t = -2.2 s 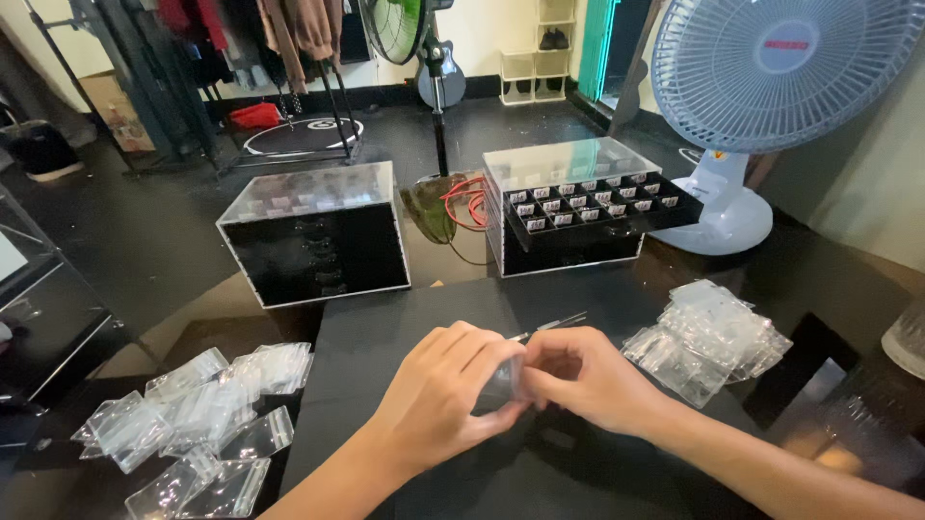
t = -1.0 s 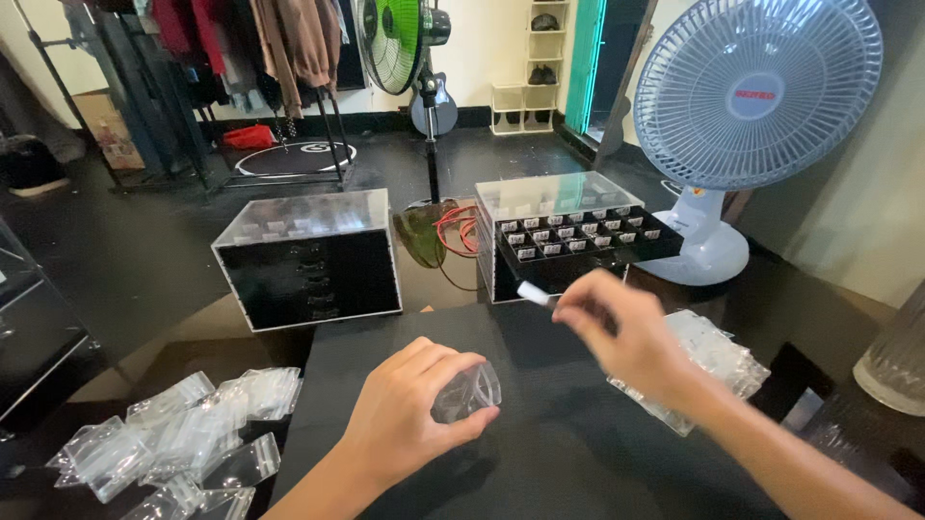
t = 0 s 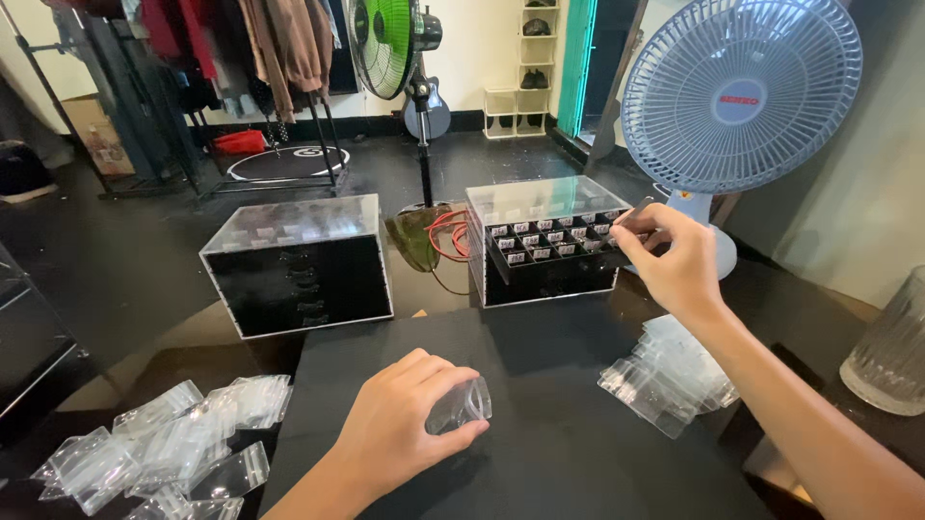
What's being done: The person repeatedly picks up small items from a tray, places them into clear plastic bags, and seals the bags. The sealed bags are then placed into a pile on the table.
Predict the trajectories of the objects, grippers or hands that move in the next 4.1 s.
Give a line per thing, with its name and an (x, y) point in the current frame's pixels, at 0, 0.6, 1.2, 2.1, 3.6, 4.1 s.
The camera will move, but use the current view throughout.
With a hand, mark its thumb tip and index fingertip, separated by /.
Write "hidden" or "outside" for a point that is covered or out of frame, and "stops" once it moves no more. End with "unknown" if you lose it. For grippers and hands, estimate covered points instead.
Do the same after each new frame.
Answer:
metal tweezers: (624, 224) (610, 235) (523, 333) hidden hidden (530, 372)
small clear zip bag: (460, 406) (455, 396) (445, 388) (475, 417) (491, 419) (680, 343)
left hand: (483, 423)/(475, 382) (483, 413)/(467, 376) (481, 408)/(461, 369) (481, 395)/(464, 409) (491, 400)/(491, 407) (352, 334)/(361, 360)
right hand: (616, 228)/(617, 236) (600, 238)/(604, 236) (537, 346)/(524, 333) (492, 389)/(495, 397) (502, 392)/(508, 401) (668, 321)/(674, 328)

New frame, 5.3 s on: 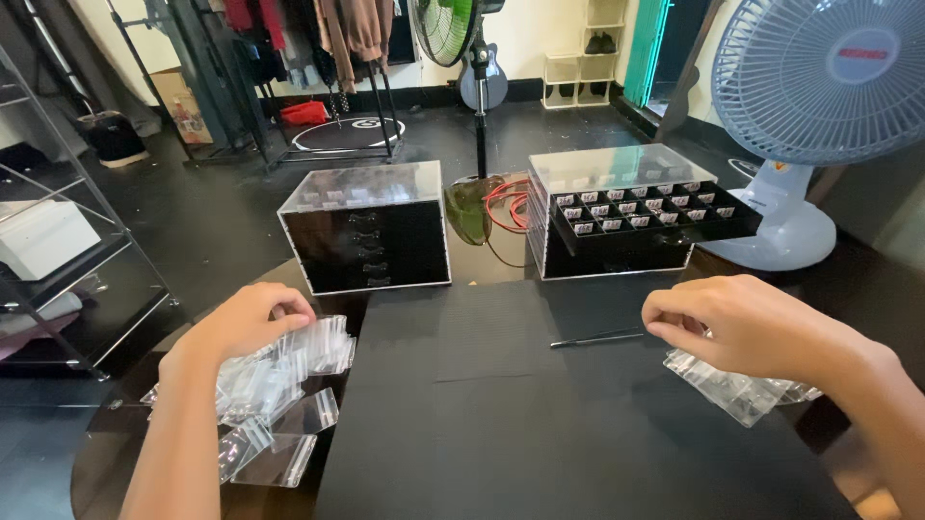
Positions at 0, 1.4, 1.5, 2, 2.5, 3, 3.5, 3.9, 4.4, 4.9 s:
metal tweezers: (597, 339) (597, 339) (597, 339) hidden hidden hidden hidden hidden (579, 344) (731, 180)
small clear zip bag: (311, 337) (312, 337) (310, 334) (541, 385) (547, 370) (558, 373) (547, 360) (553, 359) (533, 344) (540, 352)
left hand: (306, 317)/(312, 326) (318, 345)/(319, 347) (318, 331)/(320, 337) (567, 390)/(568, 341) (539, 349)/(568, 355) (555, 355)/(546, 374) (558, 364)/(562, 346) (557, 359)/(567, 342) (546, 345)/(550, 318) (554, 354)/(558, 331)
right hand: (658, 329)/(671, 344) (651, 340)/(662, 355) (651, 340)/(660, 357) (565, 365)/(570, 373) (569, 376)/(547, 366) (569, 369)/(569, 374) (569, 354)/(579, 354) (578, 349)/(584, 361) (592, 342)/(596, 345) (746, 175)/(747, 177)

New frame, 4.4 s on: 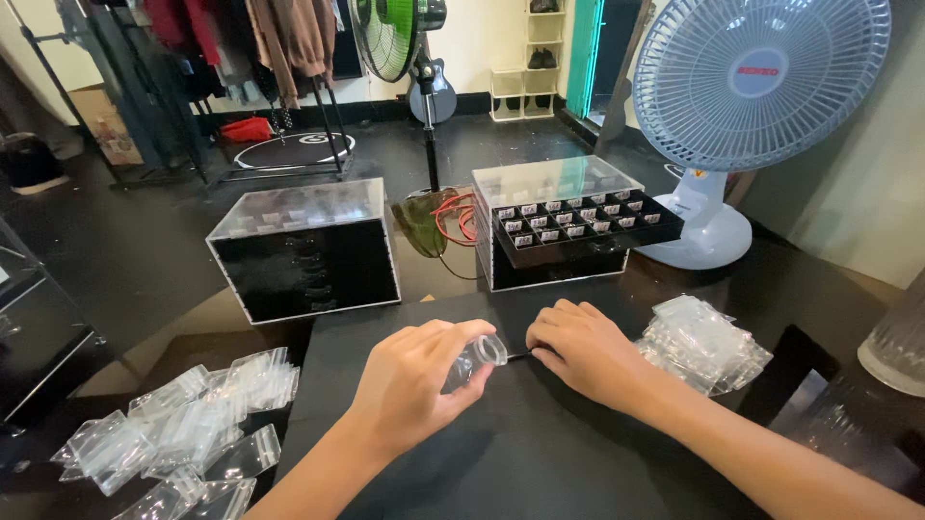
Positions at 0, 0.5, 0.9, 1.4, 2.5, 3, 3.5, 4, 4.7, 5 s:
metal tweezers: (526, 354) (648, 191) (647, 205) (649, 204) (644, 208) (642, 208) (650, 205) (651, 204) (647, 201) (535, 311)
left hand: (487, 362)/(489, 334) (495, 370)/(497, 346) (498, 374)/(502, 352) (494, 370)/(499, 350) (498, 377)/(500, 354) (497, 376)/(499, 354) (498, 377)/(498, 356) (497, 378)/(497, 355) (497, 371)/(485, 344) (502, 373)/(481, 340)
right hand: (538, 351)/(542, 355) (659, 186)/(660, 188) (643, 207)/(646, 209) (655, 198)/(660, 204) (646, 204)/(648, 208) (647, 204)/(649, 208) (650, 200)/(652, 206) (652, 199)/(655, 206) (652, 195)/(659, 203) (541, 307)/(542, 308)

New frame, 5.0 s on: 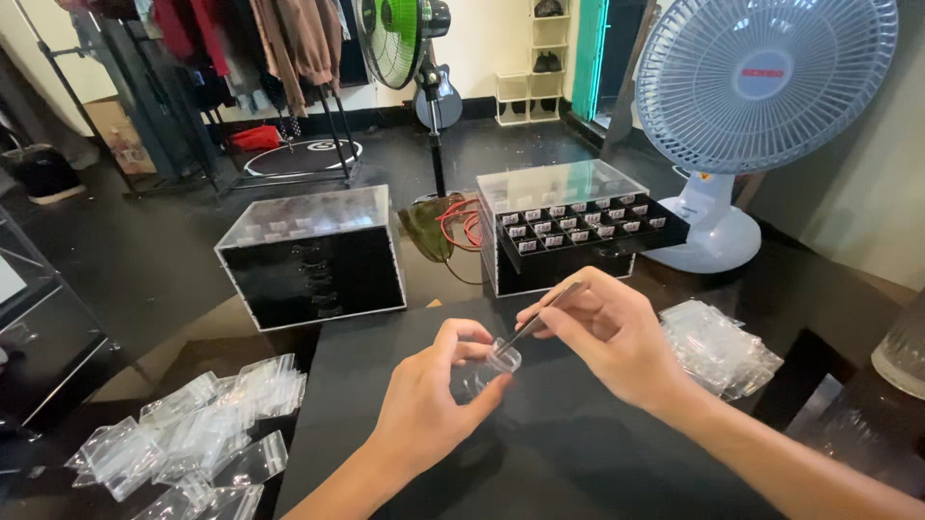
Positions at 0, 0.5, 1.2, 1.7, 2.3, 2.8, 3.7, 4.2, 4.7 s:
metal tweezers: (538, 318) (541, 348) (548, 351) (554, 353) (554, 353) (554, 353) (554, 353) hidden hidden
small clear zip bag: (490, 371) (483, 380) (507, 387) (511, 383) (688, 321) hidden hidden hidden hidden
small clear zip bag: hidden hidden hidden hidden hidden (249, 380) (255, 369) (471, 402) (490, 413)
left hand: (506, 380)/(485, 348) (504, 379)/(477, 336) (507, 365)/(506, 373) (501, 358)/(504, 367) (309, 318)/(290, 347) (245, 376)/(243, 385) (268, 368)/(264, 355) (491, 398)/(483, 370) (502, 408)/(511, 384)
right hand: (543, 314)/(545, 315) (544, 359)/(531, 346) (520, 361)/(522, 370) (515, 357)/(522, 361) (675, 313)/(683, 309) (642, 314)/(646, 317) (595, 343)/(609, 353) (512, 385)/(508, 383) (508, 390)/(514, 400)

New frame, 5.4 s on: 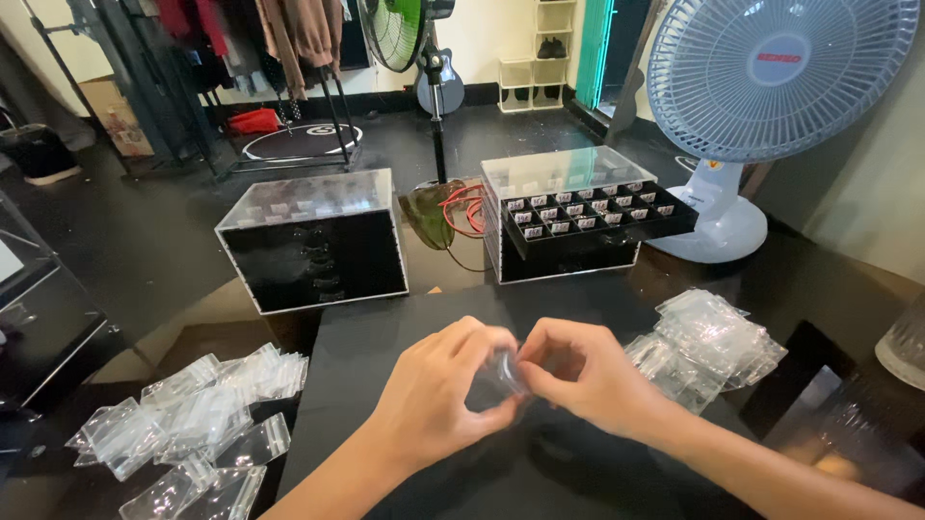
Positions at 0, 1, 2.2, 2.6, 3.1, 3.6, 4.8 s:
metal tweezers: hidden (586, 276) (655, 195) (544, 303) (550, 328) hidden (580, 326)
small clear zip bag: (499, 377) (474, 366) (478, 366) (491, 369) (482, 379) (505, 387) (522, 389)
left hand: (519, 392)/(506, 356) (501, 373)/(494, 342) (504, 375)/(498, 345) (516, 375)/(506, 345) (505, 367)/(460, 366) (505, 356)/(492, 369) (507, 366)/(506, 373)
right hand: (518, 372)/(528, 377) (573, 291)/(566, 284) (661, 186)/(676, 185) (546, 299)/(554, 295) (560, 334)/(539, 324) (520, 350)/(522, 360) (518, 361)/(521, 369)

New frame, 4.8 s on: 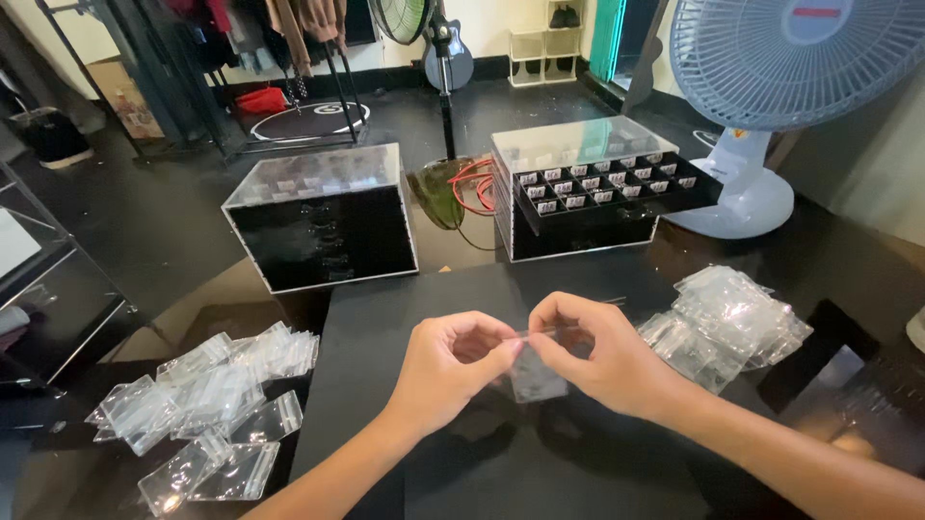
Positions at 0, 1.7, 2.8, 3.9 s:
small clear zip bag: (535, 368) (526, 362) (721, 285) hidden
small clear zip bag: hidden hidden (271, 352) (512, 383)
left hand: (520, 346)/(519, 353) (525, 355)/(520, 367) (264, 348)/(265, 334) (518, 359)/(530, 350)
right hand: (532, 340)/(535, 348) (546, 352)/(544, 352) (731, 294)/(736, 288) (532, 368)/(535, 385)

